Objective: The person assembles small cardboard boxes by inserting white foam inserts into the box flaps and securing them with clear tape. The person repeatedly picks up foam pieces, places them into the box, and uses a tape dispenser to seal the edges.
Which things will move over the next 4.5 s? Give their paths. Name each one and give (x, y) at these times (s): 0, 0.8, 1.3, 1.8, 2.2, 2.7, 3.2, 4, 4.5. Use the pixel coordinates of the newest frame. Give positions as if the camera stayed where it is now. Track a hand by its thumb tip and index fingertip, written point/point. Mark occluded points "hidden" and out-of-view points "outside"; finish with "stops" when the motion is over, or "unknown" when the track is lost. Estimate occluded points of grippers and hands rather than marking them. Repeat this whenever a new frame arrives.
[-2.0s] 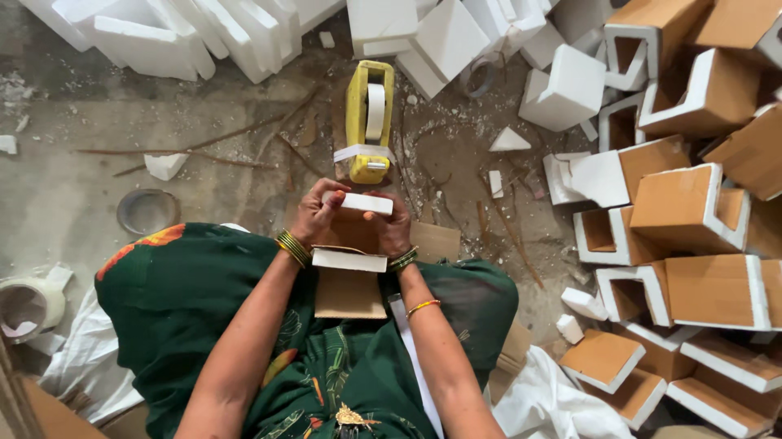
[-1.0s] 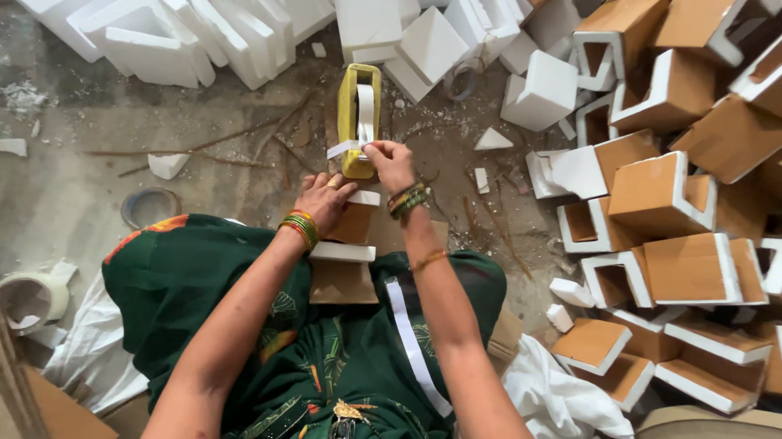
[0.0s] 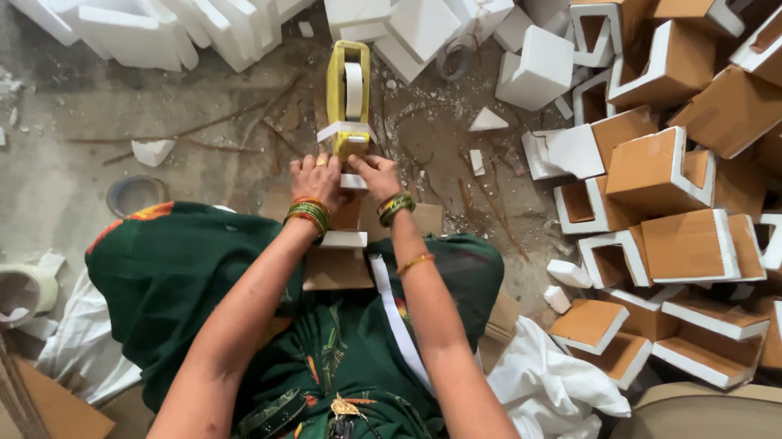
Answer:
left hand: (348, 197)/(335, 164) (340, 196)/(339, 164) (317, 180)/(323, 162) (321, 181)/(326, 161) (318, 181)/(326, 161) (318, 180)/(323, 160) (322, 187)/(327, 163) (330, 189)/(326, 167) (328, 194)/(324, 171)
right hand: (356, 162)/(358, 162) (353, 196)/(355, 169) (372, 199)/(369, 186) (361, 152)/(360, 152) (339, 203)/(341, 205) (322, 192)/(323, 193) (333, 204)/(339, 207) (341, 165)/(351, 162) (339, 166)/(341, 158)

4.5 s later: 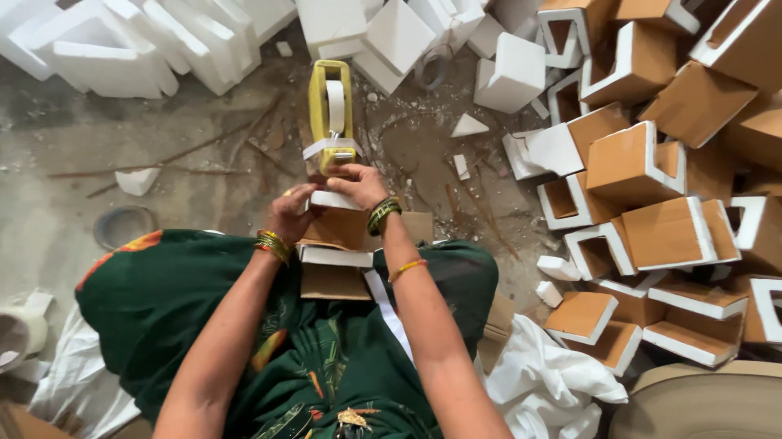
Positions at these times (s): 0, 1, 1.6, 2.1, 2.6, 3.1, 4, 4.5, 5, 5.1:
U-shaped foam insert covered in cardboard: (337, 235) (342, 242) (338, 242) (348, 218) (355, 242) (358, 254) (359, 262) (346, 246) (332, 220) (332, 219)
left hand: (322, 208)/(317, 185) (327, 213)/(321, 191) (313, 209)/(314, 196) (295, 197)/(306, 210) (331, 228)/(350, 200) (341, 237)/(324, 181) (342, 252)/(338, 196) (344, 225)/(333, 204) (327, 189)/(323, 178) (327, 187)/(322, 183)
right hand: (331, 180)/(332, 171) (335, 191)/(340, 190) (325, 206)/(333, 194) (360, 201)/(386, 199) (374, 229)/(390, 184) (365, 233)/(364, 210) (361, 230)/(365, 212) (364, 212)/(367, 194) (342, 205)/(348, 186) (338, 205)/(347, 185)

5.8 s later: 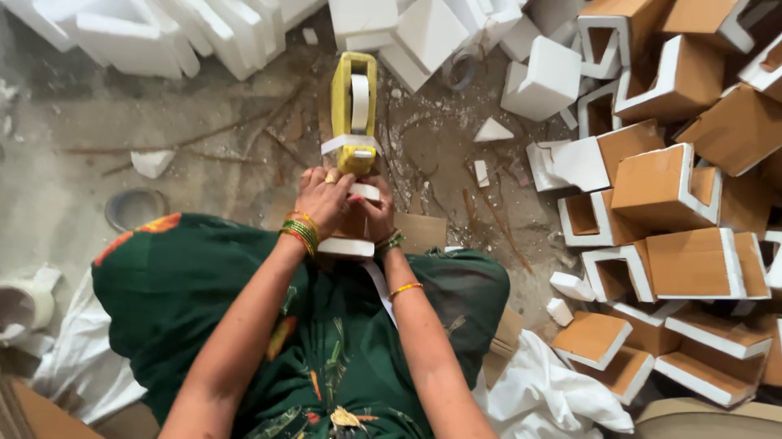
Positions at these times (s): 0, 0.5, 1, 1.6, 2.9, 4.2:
left hand: (357, 197)/(352, 173) (346, 198)/(353, 175) (356, 192)/(351, 175) (363, 207)/(347, 175) (348, 209)/(345, 173) (336, 177)/(332, 170)
right hand: (356, 194)/(360, 181) (372, 179)/(366, 173) (362, 139)/(360, 139) (363, 212)/(368, 205) (361, 207)/(366, 194) (363, 177)/(361, 177)

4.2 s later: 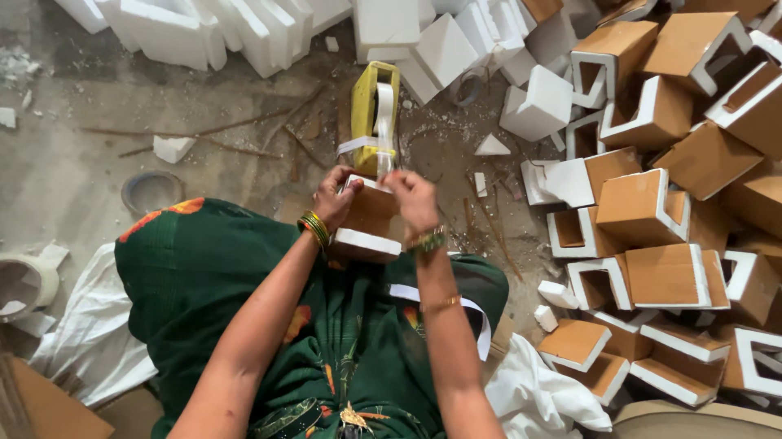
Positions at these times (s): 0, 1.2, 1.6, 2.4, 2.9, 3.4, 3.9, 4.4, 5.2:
U-shaped foam insert covered in cardboard: (369, 219) (369, 225) (369, 229) (370, 222) (373, 215) (363, 205) stops
left hand: (359, 181)/(355, 174) (353, 207)/(358, 181) (361, 210)/(370, 181) (350, 214)/(350, 188) (346, 224)/(322, 207) (350, 231)/(329, 226) (346, 230)/(331, 228) (351, 225)/(343, 230) (357, 228)/(352, 231)
right hand: (386, 182)/(383, 182) (367, 181)/(380, 182) (374, 184)/(385, 181) (440, 179)/(437, 180) (405, 203)/(415, 190) (383, 136)/(387, 140) (362, 259)/(364, 251) (357, 254)/(358, 251) (366, 246)/(368, 243)

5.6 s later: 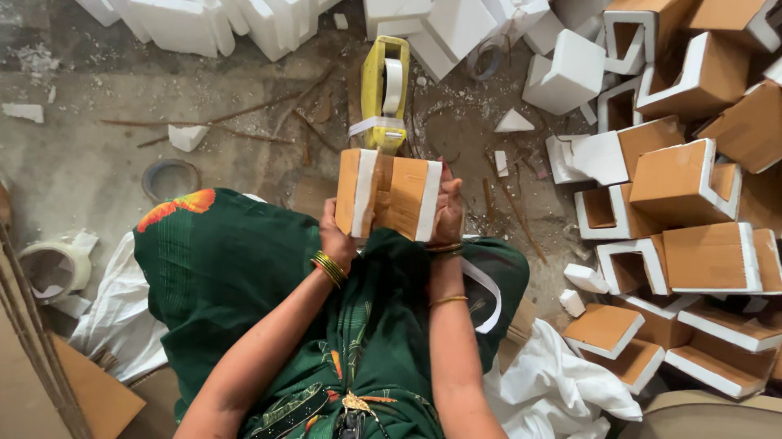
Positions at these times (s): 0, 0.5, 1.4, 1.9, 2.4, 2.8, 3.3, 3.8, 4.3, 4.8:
U-shaped foam insert covered in cardboard: (389, 195) (382, 241) (390, 324) (394, 345) (398, 341) (386, 277) (370, 257) outside hidden hidden
flat brown cardboard strip: (320, 199) (320, 199) (320, 199) (320, 199) (320, 199) (320, 199) (320, 199) (320, 199) (369, 218) (372, 222)
left hand: (369, 215)/(353, 204) (354, 252)/(345, 243) (372, 283)/(384, 267) (381, 306)/(394, 284) (390, 305)/(398, 279) (364, 273)/(366, 246) (363, 259)/(360, 241) (360, 250)/(347, 229) (201, 246)/(188, 227) (200, 135)/(187, 108)
right hand: (451, 184)/(431, 168) (420, 180)/(404, 182) (421, 276)/(392, 260) (423, 299)/(407, 284) (410, 278)/(407, 275) (439, 265)/(421, 257) (413, 248)/(411, 254) (717, 115)/(697, 115) (381, 244)/(385, 201) (382, 213)/(390, 215)

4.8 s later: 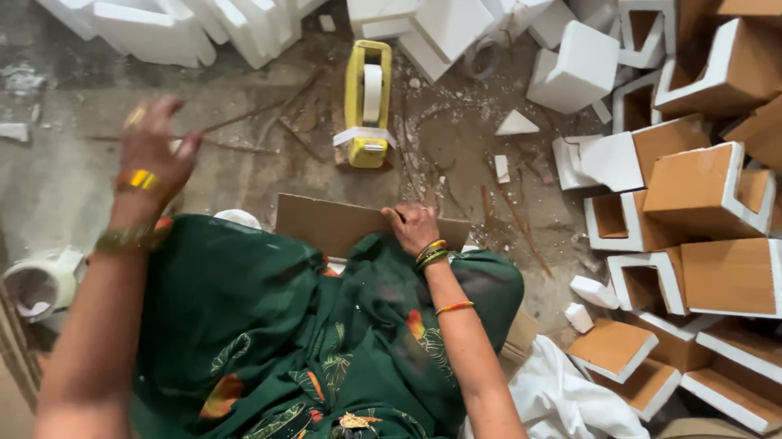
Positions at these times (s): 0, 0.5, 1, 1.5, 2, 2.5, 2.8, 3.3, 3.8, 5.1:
flat brown cardboard strip: (370, 224) (379, 224) (385, 216) (390, 229) (387, 226) (371, 233) (362, 227) (362, 227) (348, 219) (368, 232)
white U-shaped foam insert: (195, 18) (195, 18) (168, 108) (98, 176) (98, 176) (103, 123) (301, 224) (375, 221) (378, 212) (368, 220)
white U-shaped foam insert: (257, 24) (269, 33) (252, 141) (170, 104) (242, 40) stops
white U-shaped foam insert: (147, 30) (147, 30) (83, 155) (25, 208) stops
left hand: (196, 137)/(182, 111) (258, 48)/(268, 38) (259, 196)/(258, 160) (127, 138)/(139, 122) (2, 196)/outside (81, 129)/(31, 107) (279, 196)/(242, 167) (328, 190)/(311, 169) (307, 209)/(267, 169) (351, 221)/(352, 218)
right hand: (384, 214)/(395, 216) (394, 209)/(398, 211) (399, 203)/(404, 205) (411, 223)/(415, 222) (410, 222)/(416, 221) (397, 224)/(399, 210) (397, 233)/(386, 204) (391, 230)/(423, 206) (395, 228)/(420, 203) (409, 212)/(409, 217)

